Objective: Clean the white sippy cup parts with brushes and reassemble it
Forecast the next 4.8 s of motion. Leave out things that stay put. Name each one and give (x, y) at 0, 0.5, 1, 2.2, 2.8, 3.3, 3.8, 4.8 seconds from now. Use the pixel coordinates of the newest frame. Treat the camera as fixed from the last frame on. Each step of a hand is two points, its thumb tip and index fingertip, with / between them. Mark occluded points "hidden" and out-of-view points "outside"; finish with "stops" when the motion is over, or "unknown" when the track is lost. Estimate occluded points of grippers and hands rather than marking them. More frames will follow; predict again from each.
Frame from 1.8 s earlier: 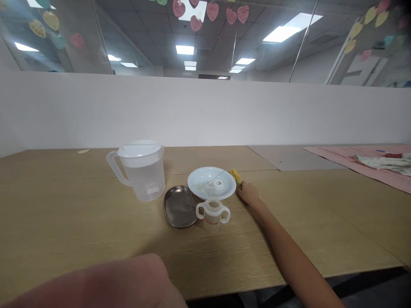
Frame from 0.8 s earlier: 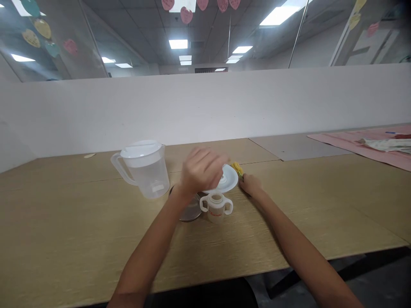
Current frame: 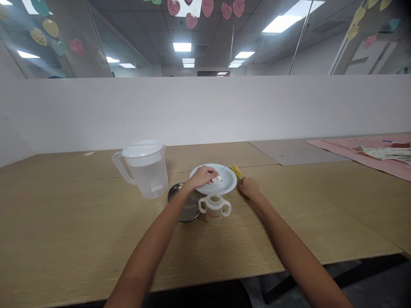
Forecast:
yellow sponge brush with green handle: (238, 175) (241, 155) (221, 163) (240, 176) (228, 166) (222, 172) (217, 175) (236, 161)
weighted straw with round disc top: (210, 179) (207, 162) (204, 163) (176, 202) stops
clear dome cap: hidden hidden hidden hidden (207, 167) (213, 166) (207, 167) (186, 191)
left hand: (218, 176)/(219, 178) (212, 161)/(212, 157) (203, 150)/(208, 149) (192, 181)/(192, 182) (212, 173)/(211, 148) (221, 172)/(216, 163) (217, 178)/(219, 162) (189, 191)/(193, 181)
right hand: (241, 183)/(242, 186) (245, 169)/(244, 168) (230, 174)/(227, 172) (245, 185)/(244, 188) (239, 173)/(237, 176) (225, 176)/(230, 182) (221, 181)/(226, 187) (238, 168)/(244, 177)

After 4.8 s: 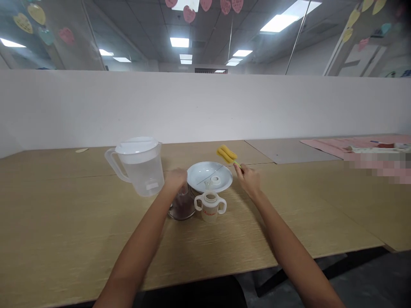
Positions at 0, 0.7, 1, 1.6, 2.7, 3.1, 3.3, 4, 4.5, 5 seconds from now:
yellow sponge brush with green handle: (232, 159) (227, 165) (222, 169) (229, 163) (230, 161) (222, 172) (220, 173) (224, 168) (229, 159) (211, 142)
sippy cup body with two white handles: (210, 205) (210, 205) (210, 205) (210, 205) (210, 205) (210, 205) (210, 205) (210, 205) (211, 209) (197, 159)
white screw collar ring: (215, 181) (215, 181) (215, 181) (215, 181) (213, 168) (207, 167) (204, 166) (185, 201) stops
clear silicone nipple: hidden (207, 158) (202, 156) (184, 181) hidden hidden hidden hidden hidden hidden
left hand: (185, 188)/(189, 178) (210, 164)/(207, 162) (204, 159)/(199, 160) (181, 187)/(186, 174) (212, 172)/(212, 170) (208, 163)/(205, 167) (203, 160)/(199, 168) (192, 199)/(188, 193) (215, 217)/(223, 199) (203, 166)/(200, 150)
right hand: (234, 165)/(240, 174) (232, 170)/(236, 178) (229, 173)/(235, 179) (234, 169)/(238, 177) (236, 168)/(240, 177) (227, 175)/(234, 180) (227, 176)/(233, 180) (230, 173)/(235, 178) (235, 168)/(237, 168) (224, 147)/(225, 151)

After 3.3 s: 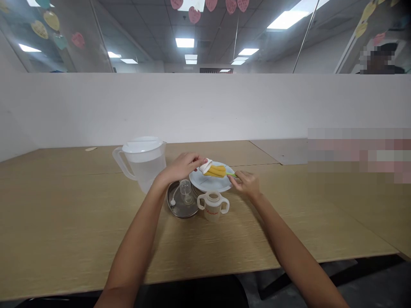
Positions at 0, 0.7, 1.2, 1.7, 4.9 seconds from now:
yellow sponge brush with green handle: (223, 173) (227, 168) (232, 160) (213, 141) (241, 178)
sippy cup body with two white handles: (213, 205) (213, 205) (214, 209) (199, 158) (225, 205)
white screw collar ring: (206, 166) (187, 200) stops
left hand: (206, 160)/(202, 167) (195, 198)/(191, 192) (217, 216)/(226, 199) (206, 166)/(204, 149) unknown
right hand: (230, 176)/(236, 180) (233, 173)/(238, 179) (238, 169)/(240, 169) (227, 147)/(228, 151) unknown

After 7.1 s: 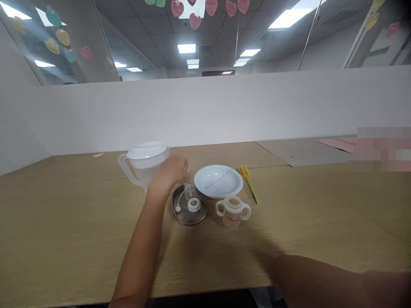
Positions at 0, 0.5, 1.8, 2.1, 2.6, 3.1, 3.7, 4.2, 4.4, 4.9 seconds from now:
weighted straw with round disc top: (179, 199) (180, 197) (188, 168) (201, 159) (201, 158) (209, 161) (210, 160) (210, 161) (211, 161) (222, 160)
thin wire straw brush: (220, 179) (220, 179) (221, 175) (215, 177) (222, 165) (221, 151) (220, 154) (218, 156) stops
left hand: (186, 163)/(187, 167) (189, 188)/(189, 189) (197, 161)/(196, 163) (204, 157)/(205, 157) (202, 156)/(204, 158) (213, 158)/(213, 164) (213, 157)/(214, 163) (213, 157)/(214, 163) (214, 157)/(215, 163) (226, 159)/(227, 168)

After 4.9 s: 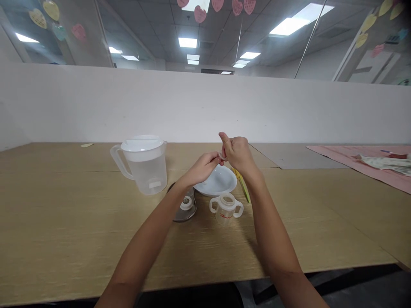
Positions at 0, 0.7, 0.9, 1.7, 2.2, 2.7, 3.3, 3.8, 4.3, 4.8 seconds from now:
weighted straw with round disc top: (218, 158) (217, 154) (227, 157) (213, 160) (212, 156) (221, 183) (228, 167) (226, 180) (228, 192) (228, 200)
white screw collar ring: (186, 203) (186, 203) (186, 203) (186, 203) (186, 203) (186, 203) (186, 203) (185, 204) (185, 193) (210, 159)
thin wire straw brush: (222, 154) hidden hidden (206, 179) stops
left hand: (222, 157)/(223, 166) (218, 154)/(219, 161) (225, 157)/(226, 165) (214, 161)/(217, 161) (213, 164)/(211, 164) (217, 198)/(217, 193) (188, 195)/(190, 190) (188, 202)/(186, 199) (183, 190)/(187, 189) (207, 157)/(214, 156)

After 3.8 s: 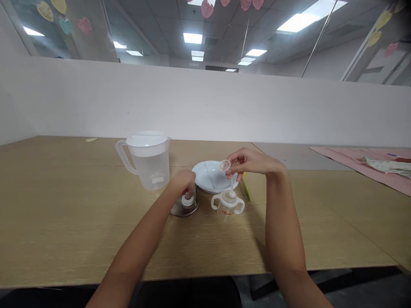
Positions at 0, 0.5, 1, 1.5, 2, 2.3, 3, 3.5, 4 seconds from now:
sippy cup body with two white handles: (228, 204) (228, 204) (228, 204) (228, 204) (228, 204) (229, 204) (223, 203) (223, 203) (220, 201)
weighted straw with round disc top: (230, 177) (231, 189) (230, 197) (230, 197) (230, 197) (230, 197) hidden hidden hidden
white screw collar ring: (187, 199) (188, 189) (214, 156) (218, 156) (239, 141) (243, 171) (225, 193) (226, 193) (223, 190)
clear silicone nipple: hidden hidden (212, 153) (216, 155) (232, 138) (241, 167) (223, 186) (226, 186) (224, 184)
left hand: (190, 198)/(188, 195) (185, 186)/(189, 185) (211, 154)/(217, 153) (214, 155)/(216, 152) (220, 160)/(227, 147) (226, 204)/(230, 184) (219, 205)/(219, 193) (223, 206)/(221, 193) (229, 203)/(230, 180)
right hand: (227, 174)/(224, 175) (232, 183)/(225, 177) (210, 164)/(202, 148) (215, 164)/(204, 151) (223, 140)/(227, 145) (245, 159)/(235, 165) (222, 194)/(222, 185) (229, 195)/(229, 186) (230, 206)/(232, 203)

